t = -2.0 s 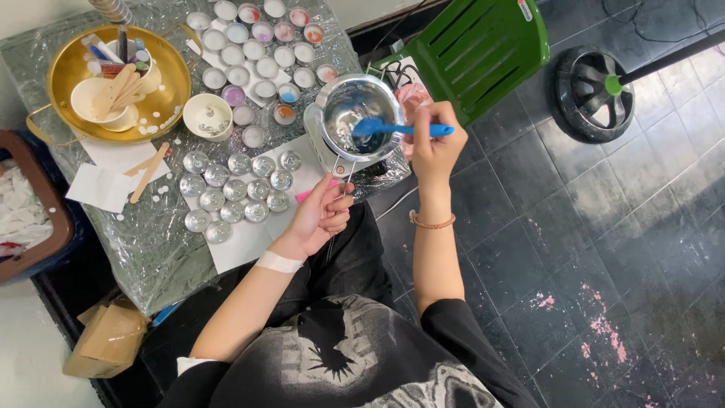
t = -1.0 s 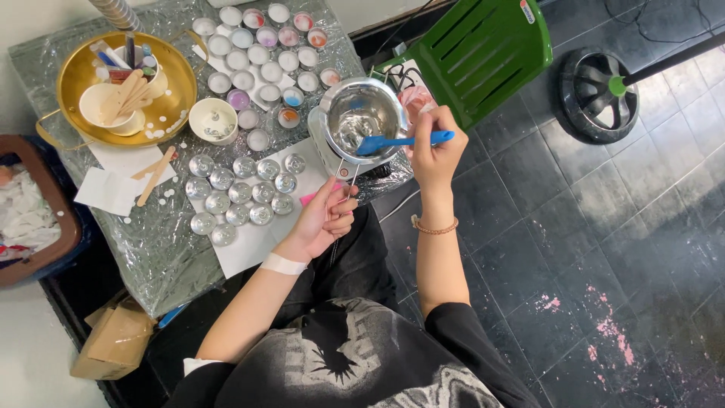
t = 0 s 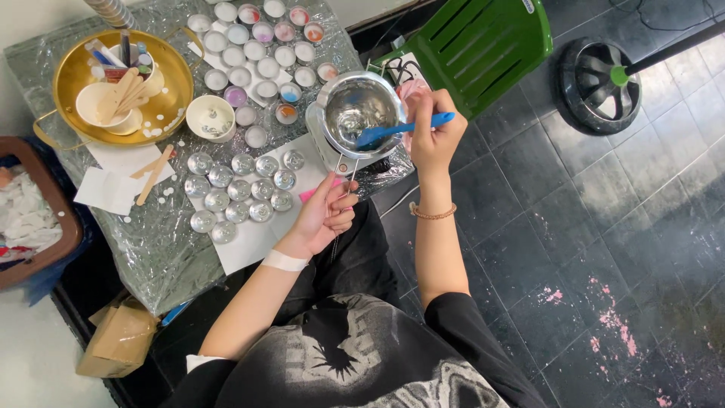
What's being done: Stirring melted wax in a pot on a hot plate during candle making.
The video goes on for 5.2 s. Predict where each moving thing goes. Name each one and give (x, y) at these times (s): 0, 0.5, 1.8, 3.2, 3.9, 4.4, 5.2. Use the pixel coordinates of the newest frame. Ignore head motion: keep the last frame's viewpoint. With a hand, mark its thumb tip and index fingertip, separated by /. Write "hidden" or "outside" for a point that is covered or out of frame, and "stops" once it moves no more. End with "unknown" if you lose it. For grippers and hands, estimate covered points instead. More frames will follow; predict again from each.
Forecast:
blue silicone spatula: (401, 128) (413, 108) (390, 112) (397, 128) (401, 135) (410, 134) (399, 133)
right hand: (425, 94)/(417, 111) (428, 105)/(430, 99) (398, 95)/(402, 117) (432, 122)/(424, 127) (429, 132)/(421, 141) (442, 124)/(431, 137) (451, 134)/(436, 143)

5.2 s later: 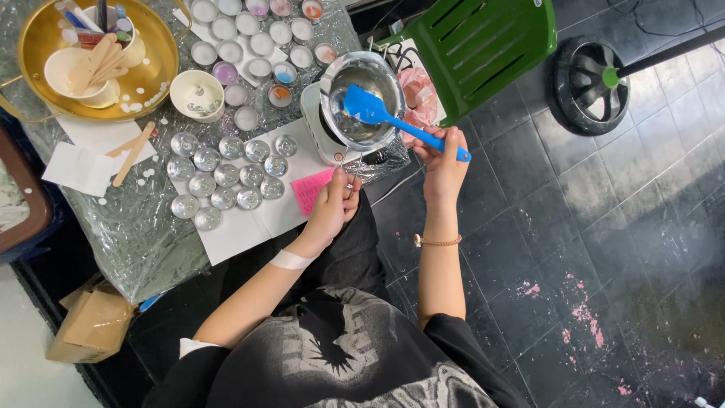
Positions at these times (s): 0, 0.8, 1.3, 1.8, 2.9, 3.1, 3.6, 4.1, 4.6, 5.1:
blue silicone spatula: (402, 125) (419, 127) (397, 124) (403, 121) (400, 131) (393, 119) (400, 137) (392, 115) (388, 136) (396, 119)
left hand: (339, 170)/(359, 191) (340, 169)/(358, 192) (341, 169)/(359, 192) (336, 166)/(357, 190) (328, 159)/(344, 191) (333, 163)/(349, 195) (333, 162)/(351, 192) (333, 161)/(352, 188) (334, 161)/(360, 187) (333, 160)/(369, 174)
right hand: (456, 129)/(440, 137) (466, 113)/(449, 127) (453, 122)/(434, 131) (464, 132)/(443, 137) (425, 109)/(416, 125) (412, 112)/(406, 125) (422, 114)/(412, 133) (404, 107)/(399, 117) (411, 115)/(403, 139) (411, 115)/(406, 123)

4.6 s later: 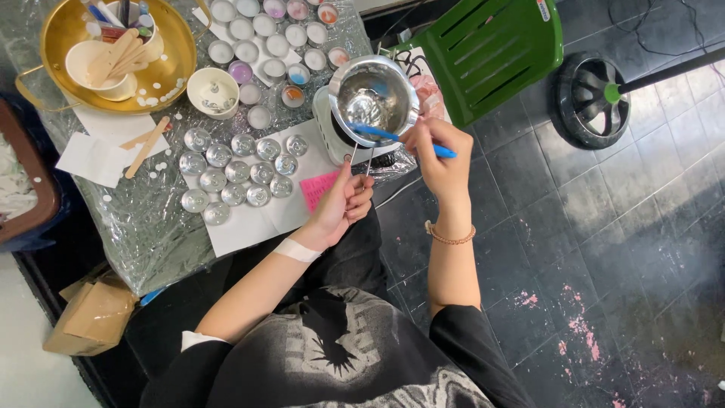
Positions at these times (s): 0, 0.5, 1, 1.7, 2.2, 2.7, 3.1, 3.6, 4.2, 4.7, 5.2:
blue silicone spatula: (401, 139) (409, 123) (426, 127) (429, 134) (426, 148) (428, 146) (427, 147) (428, 128) (402, 117) (418, 138) (417, 140)
left hand: (345, 162)/(369, 189) (343, 161)/(378, 177) (347, 169)/(378, 175) (349, 170)/(382, 176) (350, 170)/(379, 180) (350, 170)/(377, 181) (349, 170)/(379, 178) (352, 170)/(380, 176) (352, 172)/(378, 178) stops
right hand: (425, 119)/(415, 142) (424, 119)/(418, 128) (451, 151)/(449, 143) (447, 167)/(447, 160) (446, 174)/(446, 169) (457, 178)/(455, 174) (458, 173)/(458, 166) (465, 150)/(463, 141) (419, 119)/(418, 115) (436, 162)/(434, 167) (433, 172)/(433, 175)

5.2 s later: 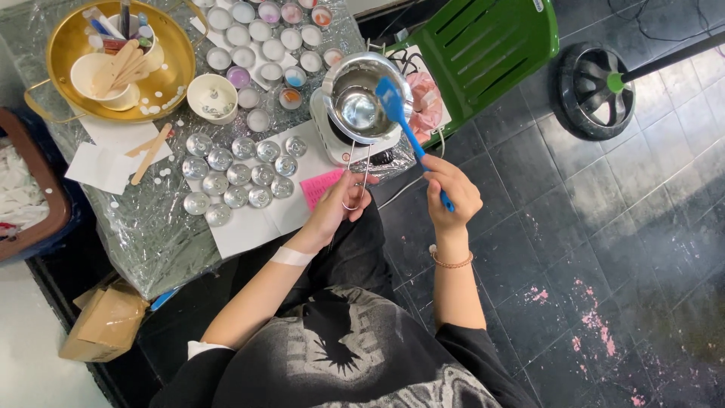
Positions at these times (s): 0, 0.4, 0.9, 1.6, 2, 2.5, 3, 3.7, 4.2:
blue silicone spatula: (412, 139) (416, 147) (427, 138) (393, 144) (376, 143) (341, 138) (343, 141) (201, 185) (161, 253)
left hand: (347, 171)/(377, 185) (345, 170)/(375, 184) (345, 168)/(374, 176) (348, 176)/(351, 168) (363, 171)/(369, 171) (334, 173)/(338, 171) (331, 167)/(331, 164) (195, 220)/(192, 212) (157, 277)/(155, 274)
right hand: (430, 171)/(430, 174) (431, 178)/(432, 180) (487, 167)/(461, 164) (414, 179)/(400, 178) (358, 187)/(364, 187) (310, 221)/(324, 204) (410, 182)/(416, 179) (399, 152)/(396, 145) (397, 146)/(408, 141)

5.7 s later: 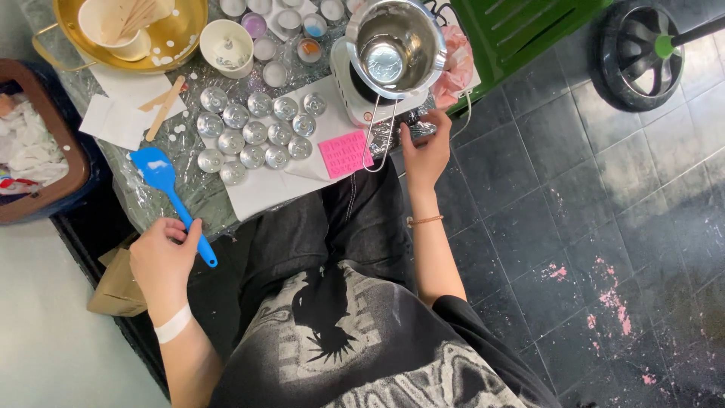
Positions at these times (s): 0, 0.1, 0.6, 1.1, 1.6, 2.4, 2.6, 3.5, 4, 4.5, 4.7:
steel melting pot with wire handle: (395, 48) (395, 48) (399, 42) (391, 40) (318, 84) (283, 86) (281, 85) (275, 92) (274, 93) (285, 87) (298, 81)
left hand: (198, 222)/(181, 231) (196, 222)/(179, 230) (245, 191)/(231, 188) (249, 200)/(246, 197) stops
right hand: (403, 125)/(430, 110) (401, 129)/(434, 114) (394, 118)/(365, 116) (397, 124)/(388, 135) (355, 160)/(352, 170) (319, 157)/(321, 164) (319, 157)/(322, 160) (316, 158)/(321, 157) (316, 159)/(321, 156) (328, 154)/(330, 159) (339, 149)/(340, 159)

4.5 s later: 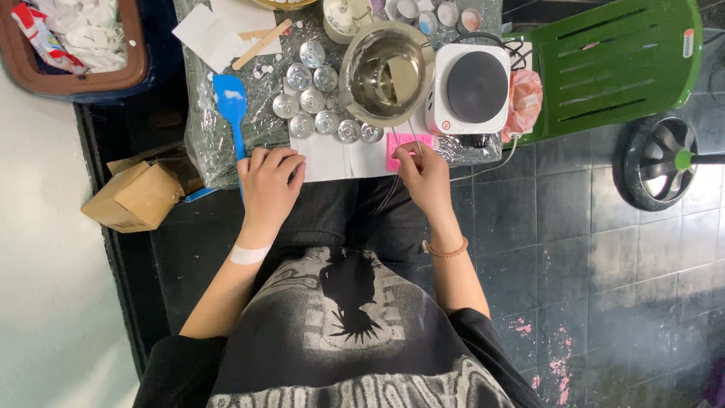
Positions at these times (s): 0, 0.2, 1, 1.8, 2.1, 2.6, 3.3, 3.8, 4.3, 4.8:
steel melting pot with wire handle: (386, 74) (402, 73) (407, 83) (404, 82) (402, 81) (403, 81) (409, 80) (416, 98) (412, 109) (414, 106)
right hand: (398, 152)/(396, 157) (413, 151)/(408, 161) (417, 160)/(419, 160) (415, 160)/(419, 158) (416, 158)/(419, 158) (418, 159)/(423, 159) (422, 159)/(420, 160) (432, 172)/(431, 173) (427, 178)/(433, 178) (430, 177)/(436, 177)

